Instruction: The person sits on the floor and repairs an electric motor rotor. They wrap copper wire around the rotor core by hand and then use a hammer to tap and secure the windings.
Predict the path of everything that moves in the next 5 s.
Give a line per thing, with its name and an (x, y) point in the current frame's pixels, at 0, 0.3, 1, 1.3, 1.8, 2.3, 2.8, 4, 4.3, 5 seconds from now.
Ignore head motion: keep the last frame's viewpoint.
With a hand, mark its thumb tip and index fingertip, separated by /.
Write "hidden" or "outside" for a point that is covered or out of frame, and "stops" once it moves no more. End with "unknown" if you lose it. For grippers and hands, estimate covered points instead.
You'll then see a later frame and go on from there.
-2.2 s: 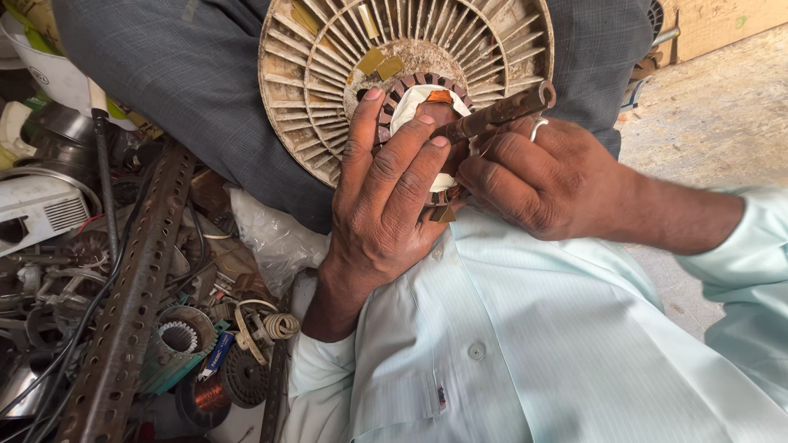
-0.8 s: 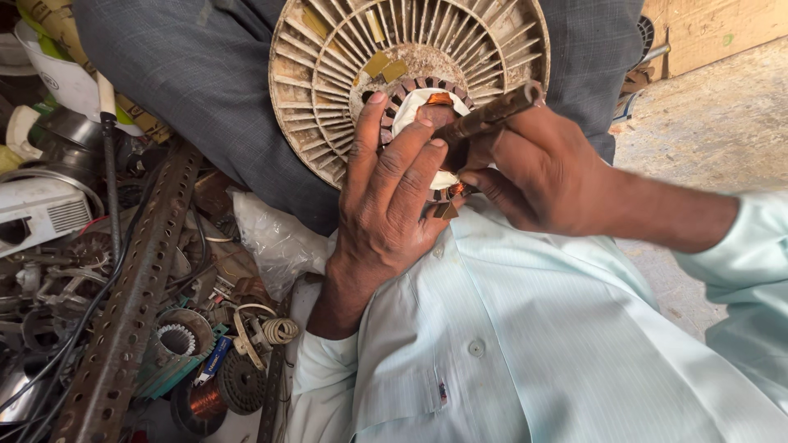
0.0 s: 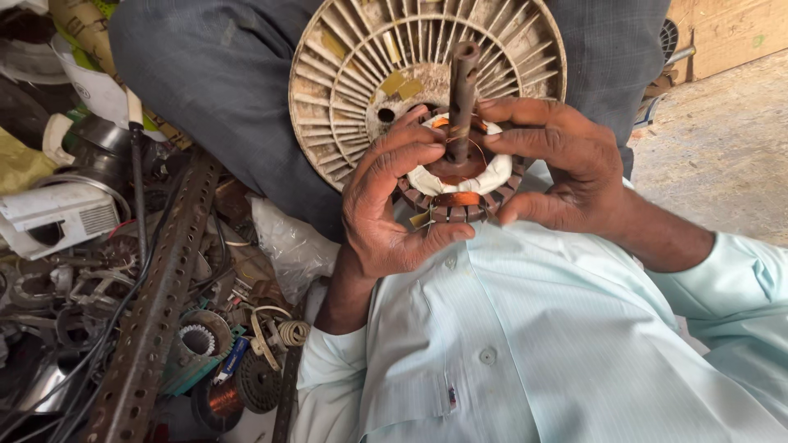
motor rotor with metal shaft and copper windings: (459, 165) (448, 159) (441, 155) (443, 155) (444, 155) (444, 154) (444, 151) (443, 153) (443, 149) (444, 158)
left hand: (472, 240)/(434, 149) (459, 240)/(403, 151) (439, 214)/(429, 205) (438, 216)/(435, 218) (423, 203)/(431, 187) (432, 217)/(433, 189) (446, 201)/(445, 204) (414, 197)/(416, 183) (431, 197)/(424, 206) (421, 197)/(417, 191)
right hand: (503, 229)/(491, 148) (488, 226)/(476, 152) (477, 225)/(466, 161) (477, 222)/(467, 161) (476, 222)/(468, 162) (478, 222)/(470, 161) (476, 222)/(470, 160) (475, 222)/(471, 158) (476, 217)/(472, 162) (478, 219)/(471, 167)

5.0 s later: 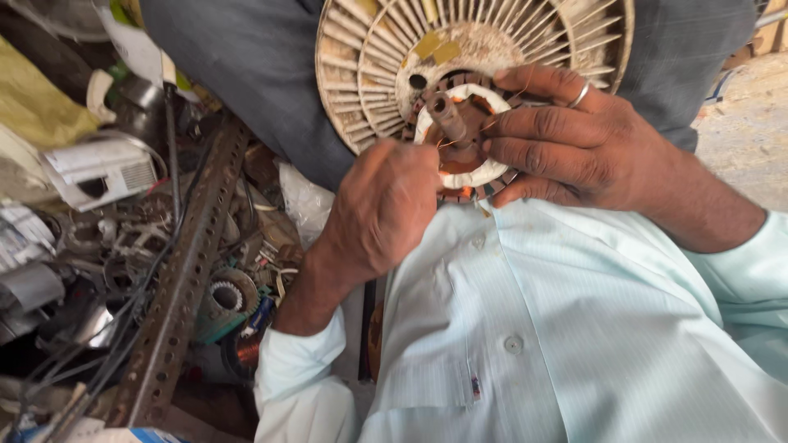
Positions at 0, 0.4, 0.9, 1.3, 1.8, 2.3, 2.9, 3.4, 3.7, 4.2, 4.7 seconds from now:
left hand: (435, 180)/(430, 174) (433, 178)/(437, 162) (442, 187)/(454, 171) (467, 182)/(468, 156) (432, 160)/(431, 150) (446, 199)/(441, 186) (409, 209)/(392, 191) (436, 168)/(417, 128) (437, 148)/(432, 125) (403, 145)/(414, 136) (456, 185)/(456, 182)
right hand: (497, 205)/(493, 148) (495, 198)/(488, 142) (495, 200)/(485, 147) (499, 201)/(487, 145) (496, 206)/(485, 141) (497, 202)/(489, 133) (501, 204)/(490, 136) (504, 203)/(493, 131) (506, 201)/(498, 130) (517, 197)/(505, 136) (516, 192)/(504, 136)

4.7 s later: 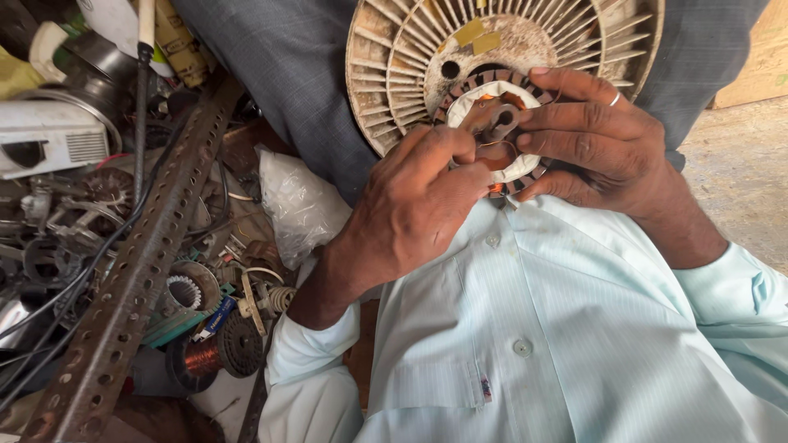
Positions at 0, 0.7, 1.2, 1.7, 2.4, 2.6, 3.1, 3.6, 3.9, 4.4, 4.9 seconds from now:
motor rotor with metal shaft and copper windings: (494, 133) (491, 135) (489, 133) (490, 135) (491, 132) (491, 131) (495, 130) (499, 125) (502, 136) (507, 123) (506, 121)
left hand: (477, 184)/(480, 180) (461, 183)/(485, 151) (473, 198)/(485, 173) (472, 190)/(486, 172) (481, 196)/(487, 175) (483, 190)/(484, 175) (509, 191)/(491, 190) (499, 145)/(490, 156) (497, 145)/(499, 126) (467, 151)/(465, 126) (496, 175)/(486, 146)
right hand: (524, 199)/(522, 146) (516, 202)/(506, 140) (515, 200)/(506, 141) (513, 202)/(507, 140) (517, 202)/(508, 141) (517, 201)/(510, 139) (518, 197)/(516, 138) (530, 195)/(526, 132) (547, 196)/(529, 134) (565, 182)/(541, 124) (570, 175)/(552, 116)

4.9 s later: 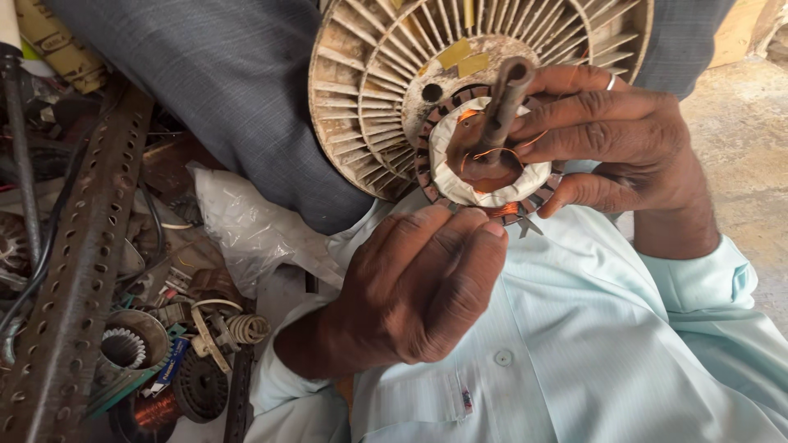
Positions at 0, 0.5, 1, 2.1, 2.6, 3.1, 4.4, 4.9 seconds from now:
left hand: (498, 240)/(496, 225) (476, 228)/(491, 228) (490, 222)/(497, 206) (506, 218)/(532, 172) (507, 207)/(535, 152) (498, 178)/(523, 148) (487, 216)/(494, 189) (495, 189)/(492, 180)
right hand: (556, 215)/(537, 155) (543, 217)/(522, 153) (542, 216)/(521, 155) (538, 212)/(522, 159) (538, 211)/(524, 155) (540, 207)/(527, 151) (529, 204)/(516, 153) (526, 203)/(512, 151)

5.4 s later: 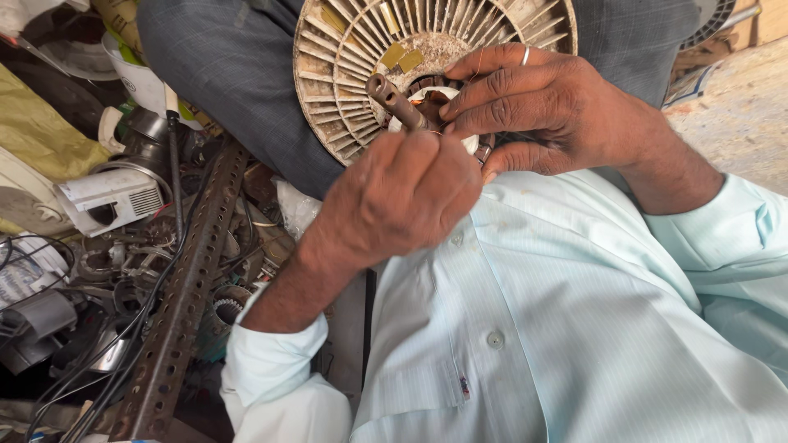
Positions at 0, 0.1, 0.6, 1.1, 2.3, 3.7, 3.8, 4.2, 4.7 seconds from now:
motor rotor with metal shaft and copper windings: (435, 133) (439, 133) (419, 148) (420, 164) (421, 164) (422, 116) (425, 117) (421, 106) (437, 111)
left hand: (463, 158)/(447, 162) (464, 137)/(458, 136) (417, 233)/(341, 175) (410, 206)/(404, 187) (409, 202)/(403, 182) (457, 173)/(397, 78) (459, 174)/(399, 77) (441, 187)/(392, 59) (450, 179)/(412, 70)
right hand: (491, 183)/(459, 133) (492, 184)/(459, 131) (477, 181)/(451, 114) (510, 179)/(486, 124) (464, 157)/(457, 150) (474, 114)/(463, 103) (472, 118)/(465, 107) (477, 109)/(471, 102) (486, 103)/(483, 101)

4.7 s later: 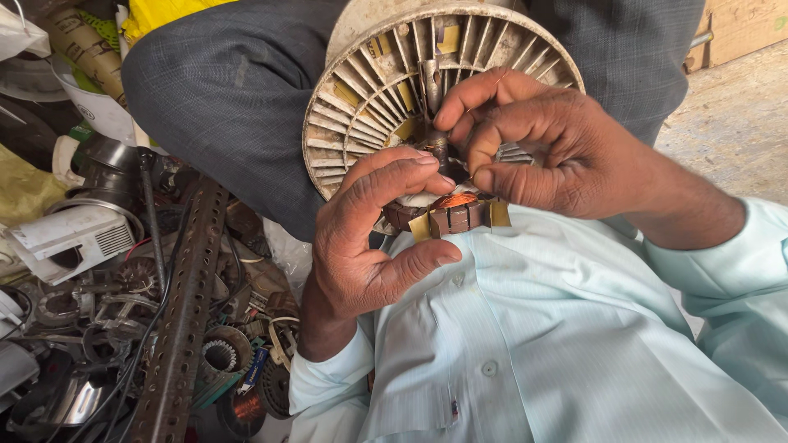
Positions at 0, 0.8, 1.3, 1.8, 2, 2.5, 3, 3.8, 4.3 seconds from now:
motor rotor with metal shaft and copper windings: (446, 199) (441, 201) (443, 201) (437, 203) (436, 203) (441, 217) (439, 210) (440, 209) (430, 207)
left hand: (458, 257)/(423, 165) (456, 262)/(423, 178) (452, 246)/(419, 177) (452, 246)/(424, 187) (452, 245)/(425, 190) (450, 248)/(448, 207) (454, 245)/(431, 173) (451, 243)/(422, 193) (449, 229)/(388, 204)
right hand: (485, 186)/(482, 183) (518, 197)/(484, 179) (491, 190)/(484, 162) (484, 197)/(472, 178) (474, 199)/(469, 187) (454, 205)/(452, 198) (471, 201)/(457, 186) (518, 273)/(470, 195) (466, 236)/(450, 187)

